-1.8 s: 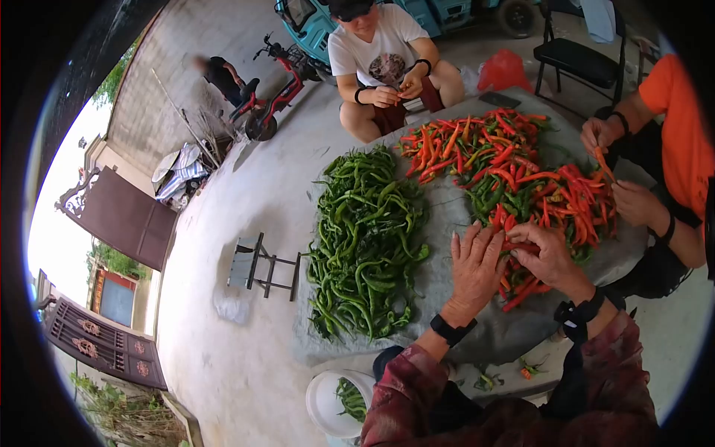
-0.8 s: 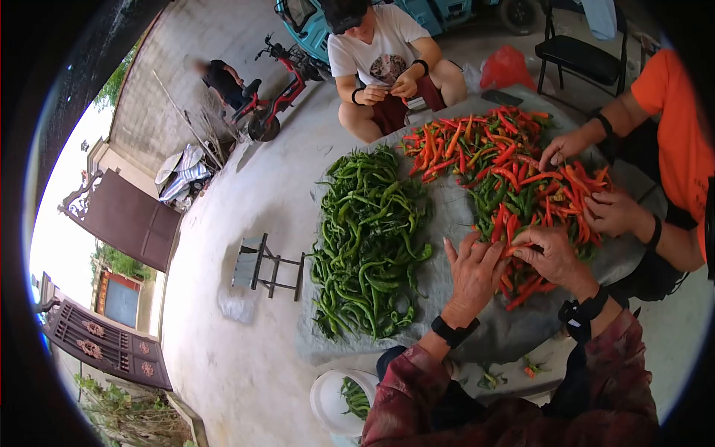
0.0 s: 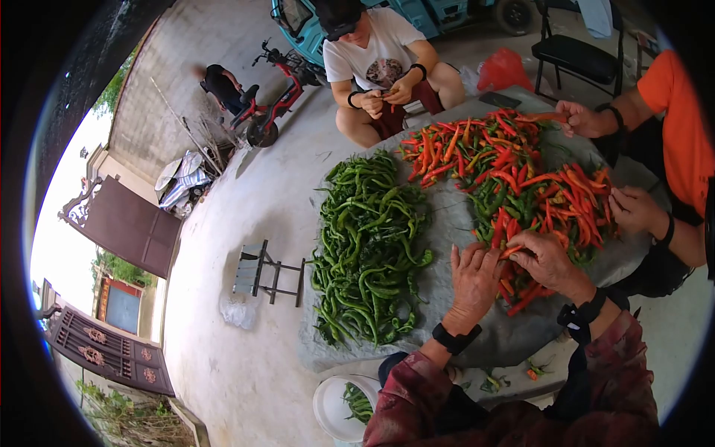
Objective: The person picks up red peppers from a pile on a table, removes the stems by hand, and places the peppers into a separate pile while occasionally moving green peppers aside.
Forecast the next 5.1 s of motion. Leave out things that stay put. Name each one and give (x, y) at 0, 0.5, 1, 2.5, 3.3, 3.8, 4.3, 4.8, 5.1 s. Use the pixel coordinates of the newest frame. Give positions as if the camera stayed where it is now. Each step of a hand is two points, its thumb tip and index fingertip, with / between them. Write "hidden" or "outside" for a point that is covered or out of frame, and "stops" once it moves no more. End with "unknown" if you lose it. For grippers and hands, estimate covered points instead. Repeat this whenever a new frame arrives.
long curved orange-red pepper: hidden hidden hidden hidden hidden hidden hidden (527, 192) (519, 256)
left hand: (501, 263)/(498, 249) (505, 266)/(501, 250) (505, 266)/(503, 253) (520, 282)/(497, 233) (513, 286)/(513, 248) (505, 281)/(504, 253) (502, 277)/(501, 253) (505, 280)/(503, 255) (515, 280)/(487, 247)
right hand: (513, 257)/(512, 244) (514, 261)/(512, 249) (515, 263)/(513, 251) (541, 245)/(541, 221) (555, 217)/(551, 201) (510, 171)/(507, 162) (509, 178)/(504, 167) (540, 191)/(530, 175) (531, 258)/(525, 237)

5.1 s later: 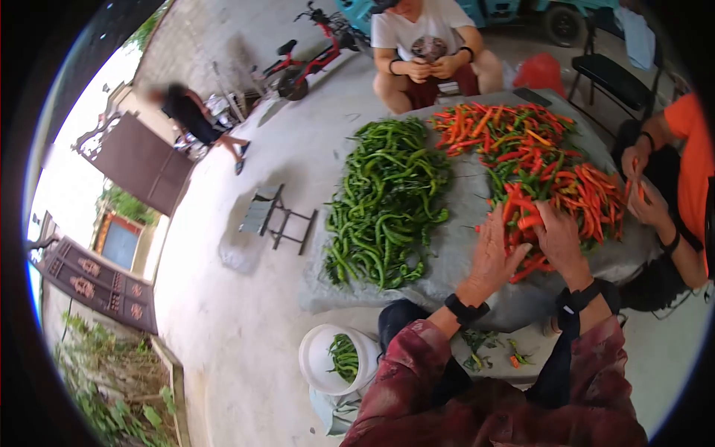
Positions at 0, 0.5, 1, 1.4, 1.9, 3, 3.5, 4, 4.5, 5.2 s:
long curved orange-red pepper: (530, 222) (543, 219) (558, 215) (547, 201) (529, 217) (551, 237) (521, 210) (522, 245) (522, 235) (523, 222)
wrinkled red pepper: hidden hidden hidden hidden hidden (538, 212) (556, 196) (524, 228) (527, 203) hidden
left hand: (524, 243)/(504, 205) (529, 235)/(522, 222) (514, 216)/(520, 217) (516, 203)/(521, 205) (504, 211)/(512, 205) (518, 225)/(522, 230) (498, 210)/(507, 200) (508, 216)/(514, 218) (514, 212)/(515, 202) (507, 171)/(507, 160)
right hand: (539, 227)/(538, 206) (540, 231)/(531, 213) (563, 207)/(565, 176) (543, 207)/(542, 199) (529, 222)/(530, 209) (534, 220)/(529, 211) (558, 193)/(545, 196) (522, 232)/(521, 224) (526, 230)/(527, 214) (544, 236)/(545, 225)

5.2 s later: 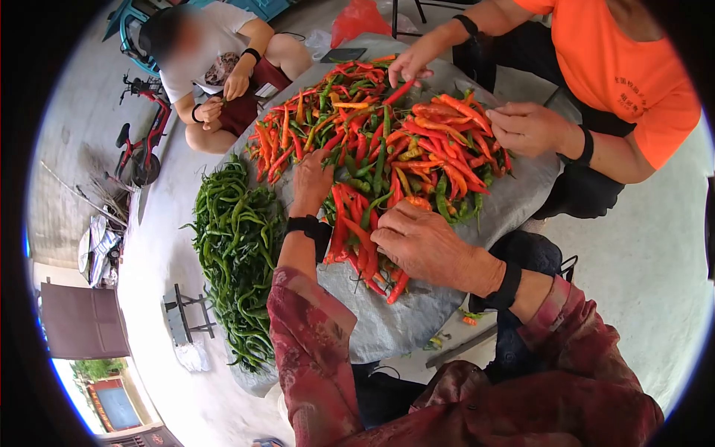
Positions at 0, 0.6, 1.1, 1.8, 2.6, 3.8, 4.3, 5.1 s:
thick green pepper: hidden (302, 131) (383, 242) (395, 203) hidden hidden hidden hidden
bunch of red peppers: hidden hidden hidden hidden hidden (452, 158) (445, 151) (373, 179)
left hand: (330, 169)/(325, 156) (318, 158)/(312, 150) (385, 257)/(376, 236) (382, 280)/(329, 236) (322, 176)/(306, 152) (376, 206)/(381, 160) (465, 191)/(479, 179) (370, 197)/(360, 180)
right hand: (389, 250)/(383, 238) (388, 229)/(391, 214) (380, 212)/(393, 219) (405, 223)/(416, 220) (415, 166)/(414, 161) (385, 283)/(389, 276) (390, 303)/(393, 297) (408, 293)/(409, 286)

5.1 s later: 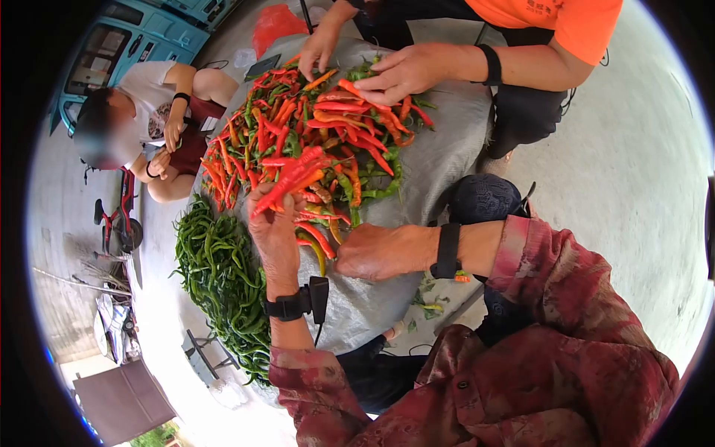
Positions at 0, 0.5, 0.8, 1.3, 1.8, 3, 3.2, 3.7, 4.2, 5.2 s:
bunch of red peppers: (290, 179) (326, 218) (315, 217) (313, 228) (312, 217) (300, 220) (311, 231) (307, 239) (316, 245) (318, 246)
left hand: (287, 196)/(275, 185) (321, 259)/(313, 241) (323, 253)/(314, 243) (328, 260)/(326, 259) (312, 252)/(316, 244) (305, 263)/(294, 248) (324, 266)/(305, 246) (316, 257)/(327, 246) (315, 262)/(331, 250) (289, 250)/(272, 237)
right hand: (359, 272)/(357, 266) (346, 234)/(349, 229) (321, 234)/(327, 228) (304, 242)/(316, 245) (313, 243)/(326, 234) (306, 216)/(302, 203) (304, 222)/(305, 213) (298, 244)/(295, 218) (298, 252)/(304, 251) (326, 229)/(317, 194)

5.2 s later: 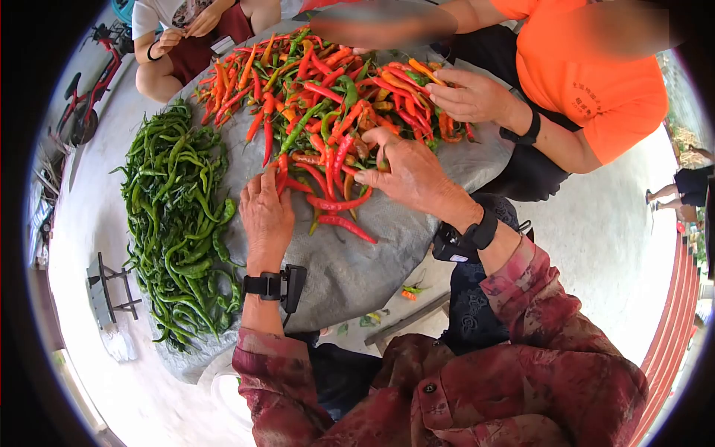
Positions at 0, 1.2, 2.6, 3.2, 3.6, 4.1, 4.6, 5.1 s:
pair of long red peppers: hidden hidden hidden hidden hidden hidden (371, 171) (347, 176)
left hand: (284, 190)/(274, 166) (322, 182)/(320, 169) (344, 191)/(332, 173) (366, 199)/(361, 184) (325, 198)/(321, 186) (340, 196)/(354, 189) (323, 197)/(327, 181) (340, 204)/(349, 200)
right hand: (361, 178)/(368, 139) (389, 150)/(400, 151) (380, 175)/(392, 191) (383, 147)/(385, 171) (379, 187)/(393, 191) (368, 180)/(376, 181) (368, 195)/(365, 190) (337, 194)/(346, 160)

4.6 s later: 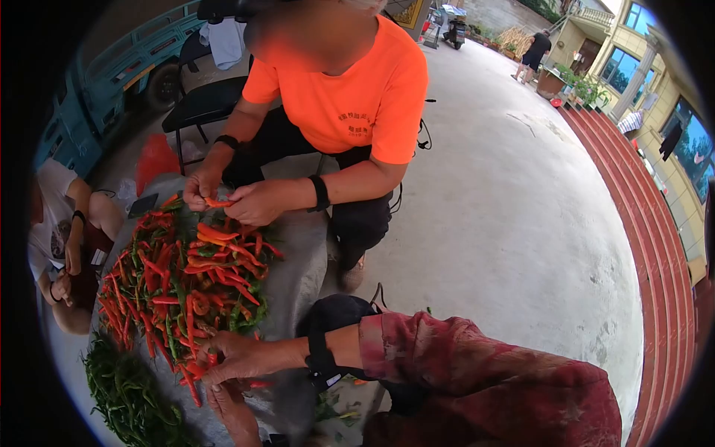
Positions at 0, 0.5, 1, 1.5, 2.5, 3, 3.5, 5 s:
pair of long red peppers: (203, 363) (206, 364) (207, 353) (220, 376) hidden hidden hidden hidden
curved green pepper: hidden hidden hidden hidden (215, 336) (212, 386) (210, 369) (208, 368)
long orange-red pepper: hidden hidden (187, 321) (187, 321) (187, 321) (187, 321) (187, 321) (171, 304)
left hand: (208, 382)/(207, 366) (221, 380)/(227, 371) (221, 379)/(235, 378) (220, 378)/(205, 365) (219, 383)/(214, 373) (214, 385)/(207, 372) (214, 385)/(198, 366) (204, 381)/(197, 376)
right hand: (208, 383)/(213, 373) (206, 382)/(201, 351) (190, 343)/(195, 346) (204, 367)/(197, 353) (226, 321)/(222, 310) (224, 382)/(213, 366) (220, 368)/(213, 355) (190, 318)/(196, 312)

